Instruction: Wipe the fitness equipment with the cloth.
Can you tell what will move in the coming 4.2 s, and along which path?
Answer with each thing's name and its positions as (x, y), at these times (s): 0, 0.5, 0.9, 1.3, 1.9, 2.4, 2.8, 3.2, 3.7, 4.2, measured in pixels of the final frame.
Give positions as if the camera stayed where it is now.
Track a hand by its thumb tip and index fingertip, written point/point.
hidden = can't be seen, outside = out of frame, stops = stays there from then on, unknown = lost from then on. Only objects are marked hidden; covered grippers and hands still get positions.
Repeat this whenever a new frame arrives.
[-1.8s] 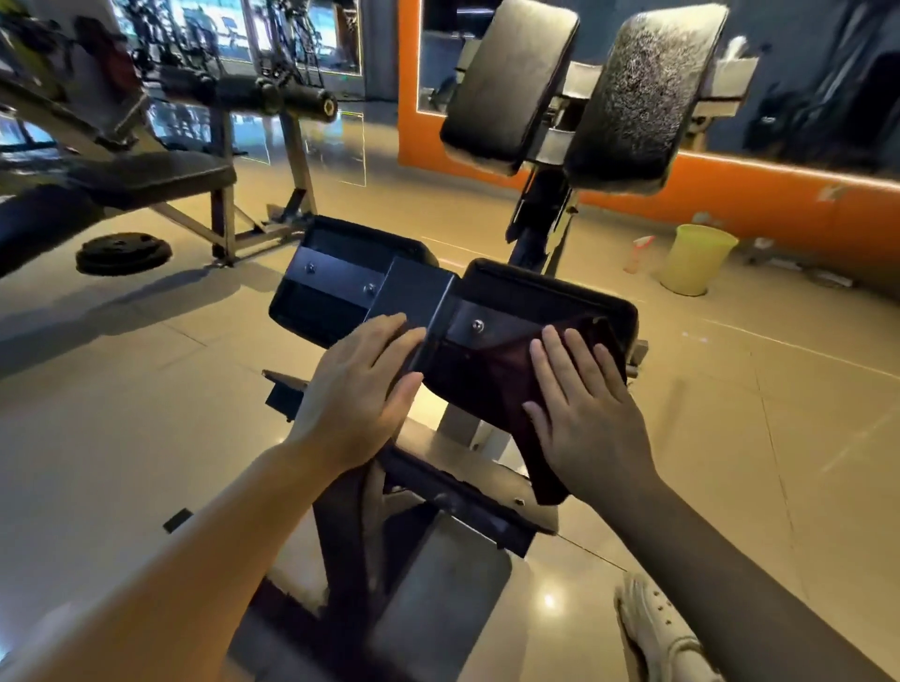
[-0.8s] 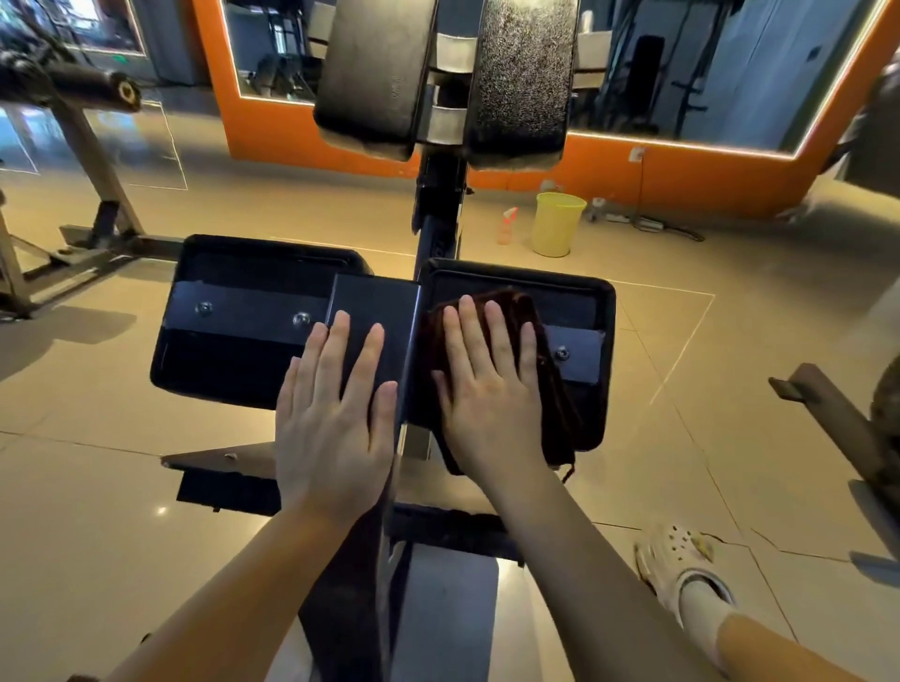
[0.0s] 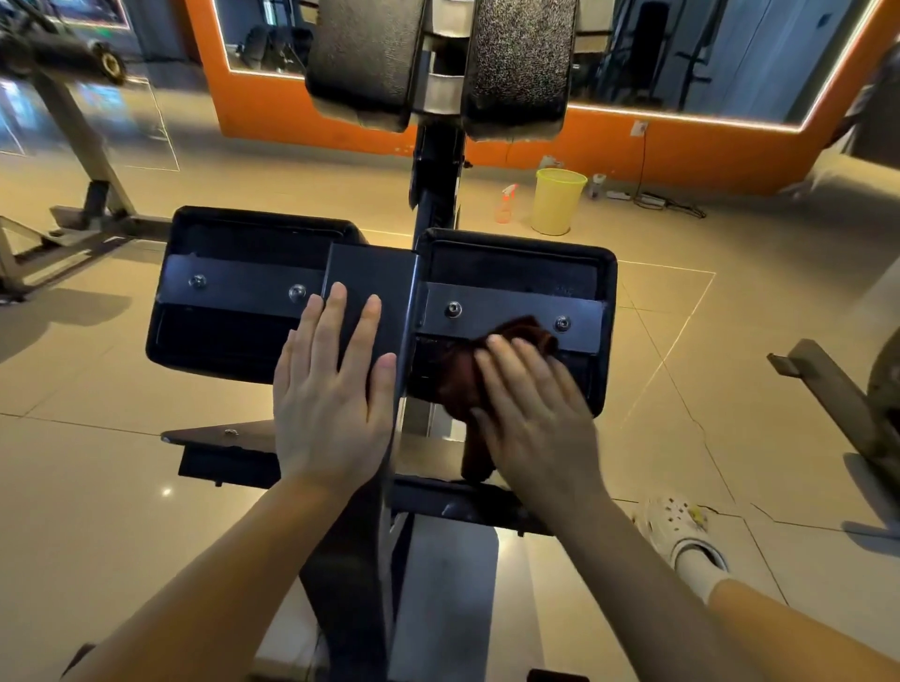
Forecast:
dark red cloth: (485, 377) (479, 388) (557, 386) (465, 403) (504, 311) (472, 308) (575, 326) (501, 309) (406, 279) (397, 306)
left hand: (382, 352)/(364, 296) (385, 349)/(366, 294) (386, 350)/(365, 296) (383, 352)/(366, 298) (384, 350)/(367, 296) (386, 353)/(366, 300) (388, 354)/(369, 299) (371, 348)/(363, 292) (329, 349)/(323, 284) (270, 417)/(293, 370)
right hand: (487, 402)/(494, 347) (461, 399)/(477, 344) (553, 408)/(560, 364) (487, 404)/(475, 361) (501, 329)/(501, 283) (442, 331)/(452, 275) (579, 343)/(575, 296) (479, 329)/(481, 287) (373, 313)/(415, 249) (401, 296)/(419, 252)

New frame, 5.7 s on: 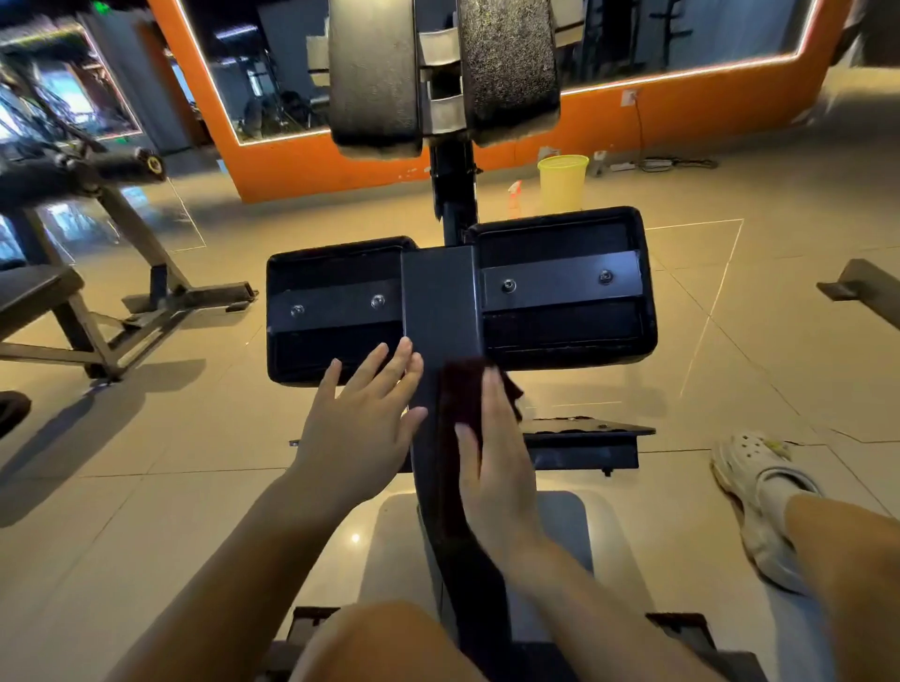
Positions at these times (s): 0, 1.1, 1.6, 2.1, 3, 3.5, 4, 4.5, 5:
dark red cloth: (471, 408) (486, 445) (483, 413) (489, 458) (503, 534) (479, 430) (506, 575) (504, 535) (503, 525)
left hand: (424, 400)/(421, 343) (461, 399)/(440, 352) (435, 407)/(425, 359) (446, 409)/(424, 358) (444, 408)/(432, 360) unknown
right hand: (456, 417)/(489, 361) (483, 473)/(496, 420) (479, 444)/(493, 396) (468, 484)/(492, 437) (494, 564)/(512, 515) (477, 447)/(491, 405) (486, 588)/(518, 534) (484, 556)/(506, 507) (476, 548)/(501, 493)

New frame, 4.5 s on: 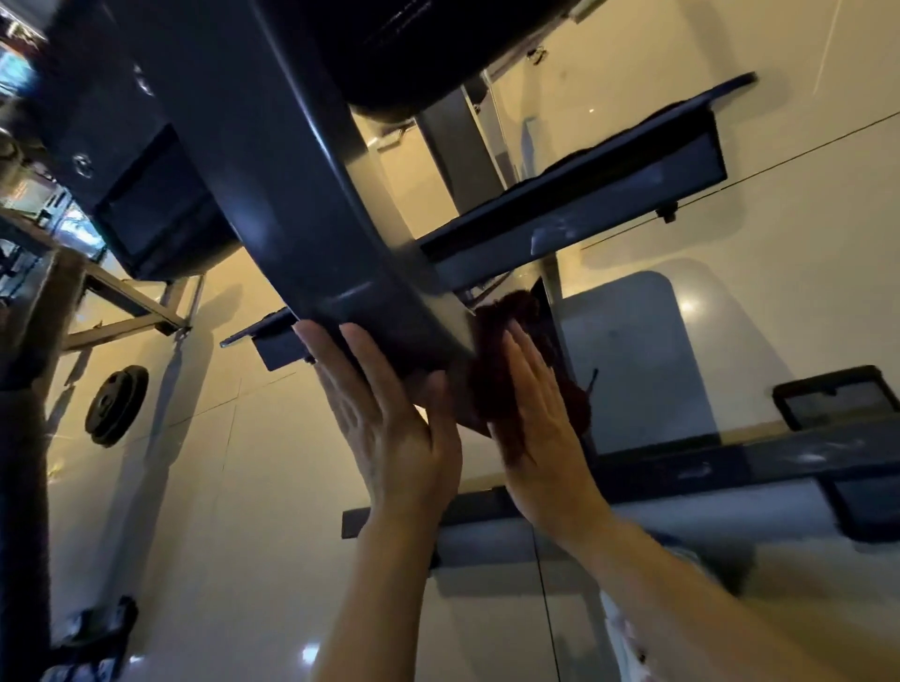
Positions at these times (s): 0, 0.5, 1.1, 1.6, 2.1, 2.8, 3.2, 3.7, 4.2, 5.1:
dark red cloth: (513, 366) (498, 356) (563, 429) (551, 394) (543, 388) (562, 407) (513, 350) (528, 383) (556, 398) (722, 399)
left hand: (421, 368)/(332, 329) (413, 378)/(344, 327) (488, 408)/(409, 365) (478, 435)/(422, 355) (469, 441)/(416, 352) (459, 432)/(405, 352) (448, 435)/(411, 354) (459, 442)/(411, 355) (477, 441)/(416, 356) (648, 504)/(609, 445)
right hand: (491, 400)/(506, 328) (466, 399)/(481, 312) (561, 385)/(553, 372) (522, 413)/(538, 358) (506, 421)/(533, 355) (541, 426)/(544, 388) (495, 401)/(513, 344) (517, 410)/(529, 359) (535, 432)/(546, 381) (758, 395)/(707, 366)

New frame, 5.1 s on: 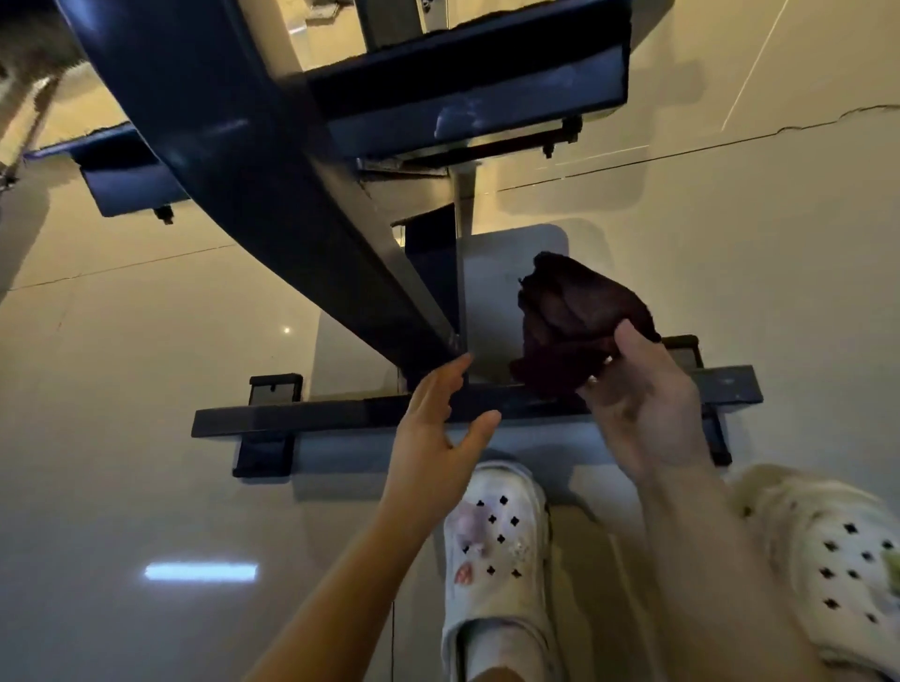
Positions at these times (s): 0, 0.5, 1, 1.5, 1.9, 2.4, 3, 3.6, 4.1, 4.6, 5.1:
dark red cloth: (577, 323) (513, 372) (521, 403) (668, 395) (514, 403) (672, 389) (618, 394) (491, 406) (617, 399) (476, 408) (626, 394)
left hand: (498, 415)/(475, 358) (459, 411)/(464, 393) (443, 430)/(439, 405) (435, 449)/(408, 401) (435, 440)/(408, 400) (445, 447)/(408, 399) (441, 449)/(406, 401) (433, 443)/(412, 401) (387, 442)/(369, 404) (384, 447)/(369, 409) (413, 449)/(374, 409)
right hand: (602, 316)/(574, 298) (541, 356)/(542, 346) (491, 393)/(502, 371) (644, 364)/(652, 348) (477, 377)/(502, 353) (636, 358)/(661, 331) (577, 375)/(596, 342) (465, 435)/(438, 382) (598, 417)/(564, 365) (463, 429)/(423, 383) (605, 418)/(588, 370)

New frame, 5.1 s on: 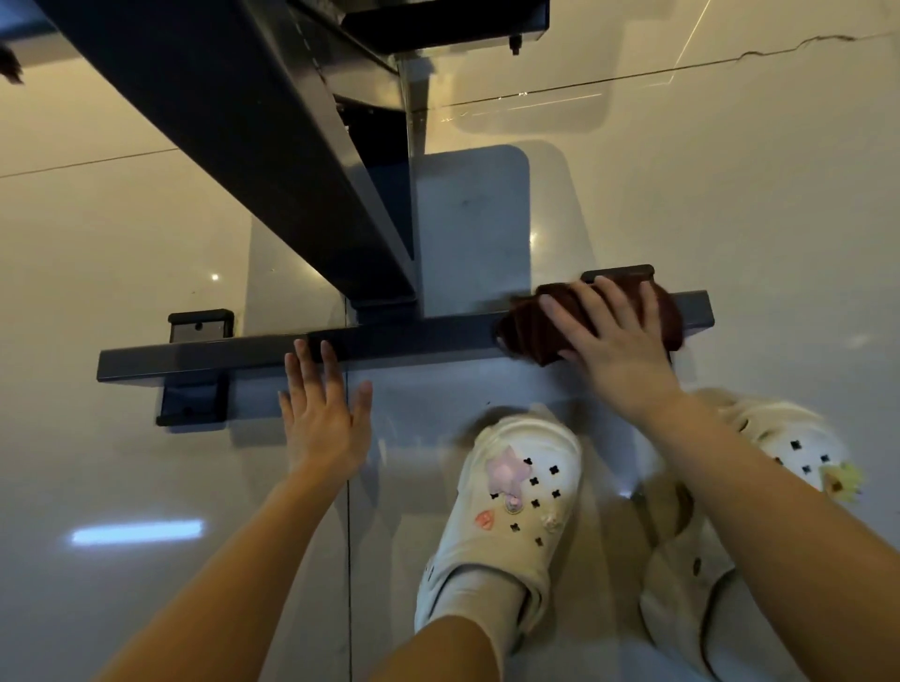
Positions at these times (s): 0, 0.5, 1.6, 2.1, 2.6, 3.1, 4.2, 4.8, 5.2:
dark red cloth: (588, 321) (575, 322) (509, 326) (513, 294) (435, 43) (429, 53) outside outside (463, 12)
left hand: (365, 383)/(320, 341) (363, 380)/(323, 338) (472, 339)/(446, 301) (455, 332)/(453, 310) (359, 109)/(325, 73) outside outside outside outside
right hand: (565, 346)/(550, 297) (557, 351)/(550, 300) (513, 350)/(499, 302) (558, 279)/(557, 262) outside (335, 36)/outside outside outside (409, 42)/outside

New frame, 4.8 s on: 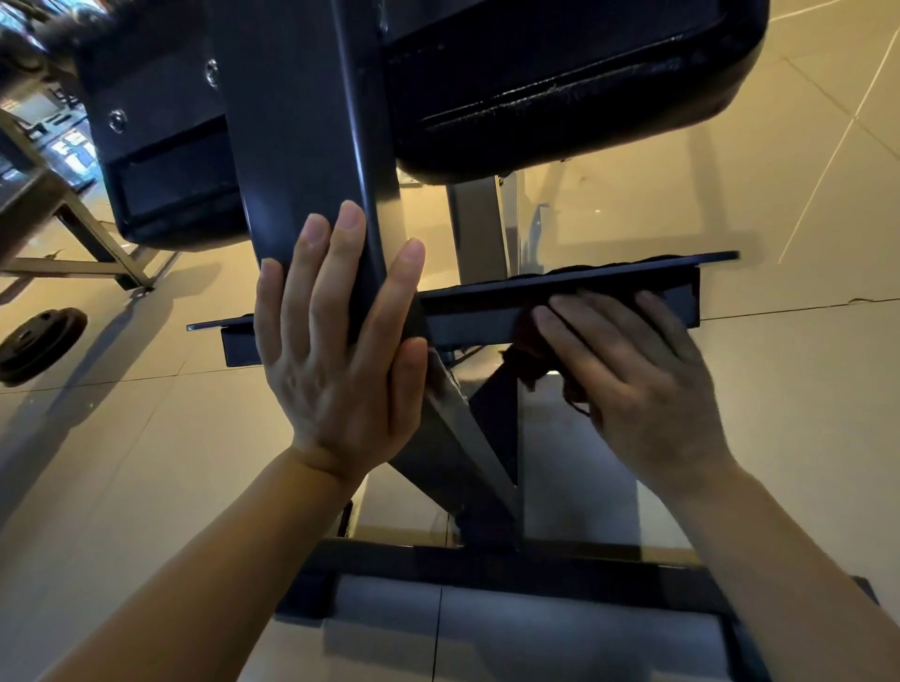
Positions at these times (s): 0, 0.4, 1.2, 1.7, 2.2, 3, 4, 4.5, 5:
dark red cloth: (570, 345) (568, 359) (567, 396) (504, 500) (439, 442) (444, 423) (467, 404) (503, 396) (503, 413)
left hand: (414, 322)/(402, 238) (419, 321)/(405, 235) (414, 317)/(400, 238) (421, 319)/(398, 239) (412, 318)/(400, 239) (407, 318)/(400, 235) (421, 398)/(365, 324) (484, 498)/(409, 443) (481, 495)/(409, 442)
right hand: (590, 344)/(554, 300) (527, 371)/(518, 307) (587, 396)/(599, 349) (521, 478)/(504, 445) (444, 456)/(462, 400) (443, 411)/(451, 373) (472, 408)/(477, 362) (503, 358)/(506, 340) (514, 390)/(510, 364)

